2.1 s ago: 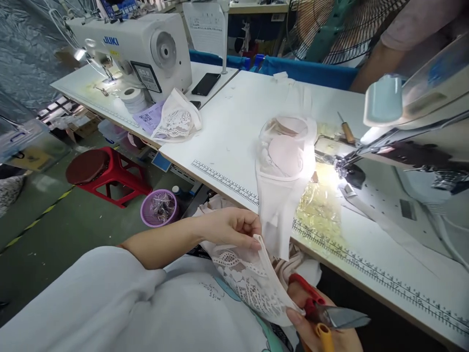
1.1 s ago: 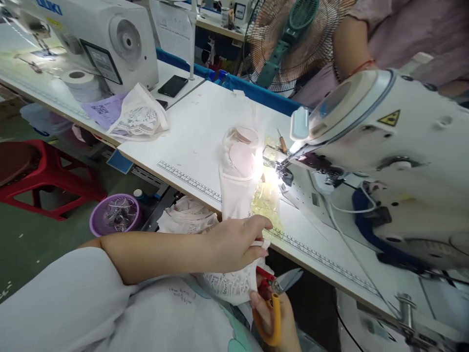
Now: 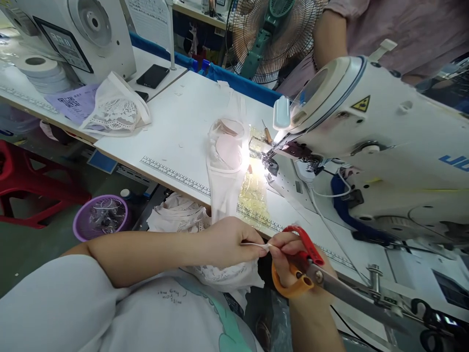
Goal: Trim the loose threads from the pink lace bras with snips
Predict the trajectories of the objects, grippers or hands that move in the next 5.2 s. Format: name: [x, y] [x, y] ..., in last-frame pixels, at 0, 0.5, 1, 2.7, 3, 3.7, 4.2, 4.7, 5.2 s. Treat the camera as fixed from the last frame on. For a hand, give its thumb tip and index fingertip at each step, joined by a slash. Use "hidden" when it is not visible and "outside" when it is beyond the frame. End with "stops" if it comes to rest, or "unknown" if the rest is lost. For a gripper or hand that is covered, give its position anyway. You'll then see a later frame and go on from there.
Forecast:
red and orange handled scissors: [311, 271] [299, 250] hidden [299, 217] stops
pale pink lace bra: [229, 273] [231, 268] [227, 242] hidden [213, 249] [213, 252] [213, 251] [212, 261] [207, 267]
left hand: [266, 253]/[255, 262] [261, 238]/[249, 253] [231, 204]/[228, 211] unknown
right hand: [272, 247]/[285, 257] [269, 241]/[277, 243] unknown

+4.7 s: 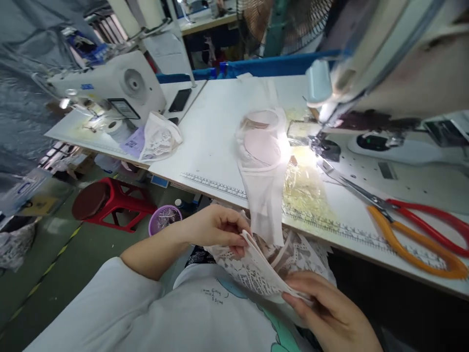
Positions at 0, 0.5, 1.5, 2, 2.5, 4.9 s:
pale pink lace bra: [253, 269] [242, 277] [239, 272] [213, 268] [137, 209] [169, 126]
left hand: [254, 246]/[251, 241] [263, 258]/[257, 254] [243, 262]/[257, 270] [225, 251]/[226, 253] [124, 133]/[130, 137] [203, 211]/[214, 195]
right hand: [286, 293]/[283, 289] [290, 303]/[288, 302] unknown

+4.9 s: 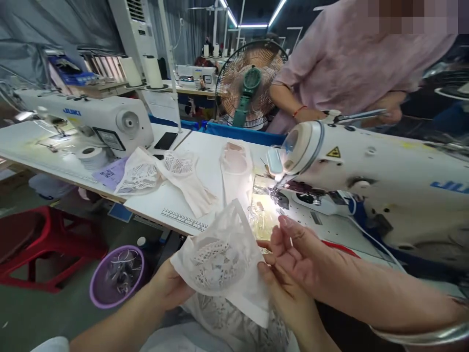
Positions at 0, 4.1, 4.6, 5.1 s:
pale pink lace bra: [224, 264] hidden hidden [272, 317]

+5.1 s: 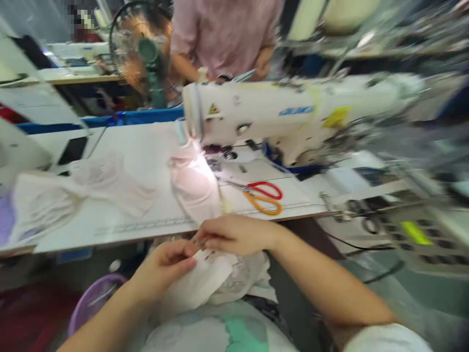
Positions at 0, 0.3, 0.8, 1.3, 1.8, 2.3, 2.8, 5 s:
red and orange handled scissors: [254, 194] [254, 194] [254, 194] [254, 194] [254, 194] [248, 197] [219, 285] [239, 280]
pale pink lace bra: [205, 279] [189, 286] [194, 283] [196, 281] [197, 281] [180, 274] [171, 290] [213, 296]
left hand: [203, 253]/[200, 259] [191, 264]/[186, 271] [198, 262]/[192, 266] [197, 259]/[192, 258] [198, 254]/[198, 264] [176, 249]/[171, 260] [174, 258]/[174, 268] [210, 288]/[208, 287]
right hand: [205, 254]/[196, 253] [205, 249]/[198, 256] [195, 253]/[205, 258] [200, 250]/[208, 256] [199, 249]/[202, 257] [263, 201]/[260, 199] [221, 314]/[224, 314] [230, 287]/[230, 276]

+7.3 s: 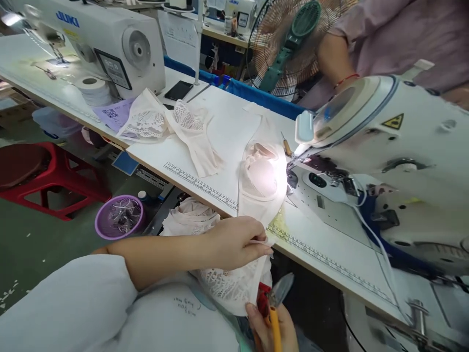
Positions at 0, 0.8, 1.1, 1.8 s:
red and orange handled scissors: [271, 305] [326, 282] [297, 293] [279, 295]
pale pink lace bra: [233, 284] [249, 293] [245, 282] [237, 274]
left hand: [272, 253]/[256, 249] [282, 285]/[273, 284] [276, 273]/[265, 269] [272, 265]/[263, 260]
right hand: [251, 307]/[246, 301] [284, 269]/[289, 270] [300, 326]/[274, 289] [280, 327]/[271, 315]

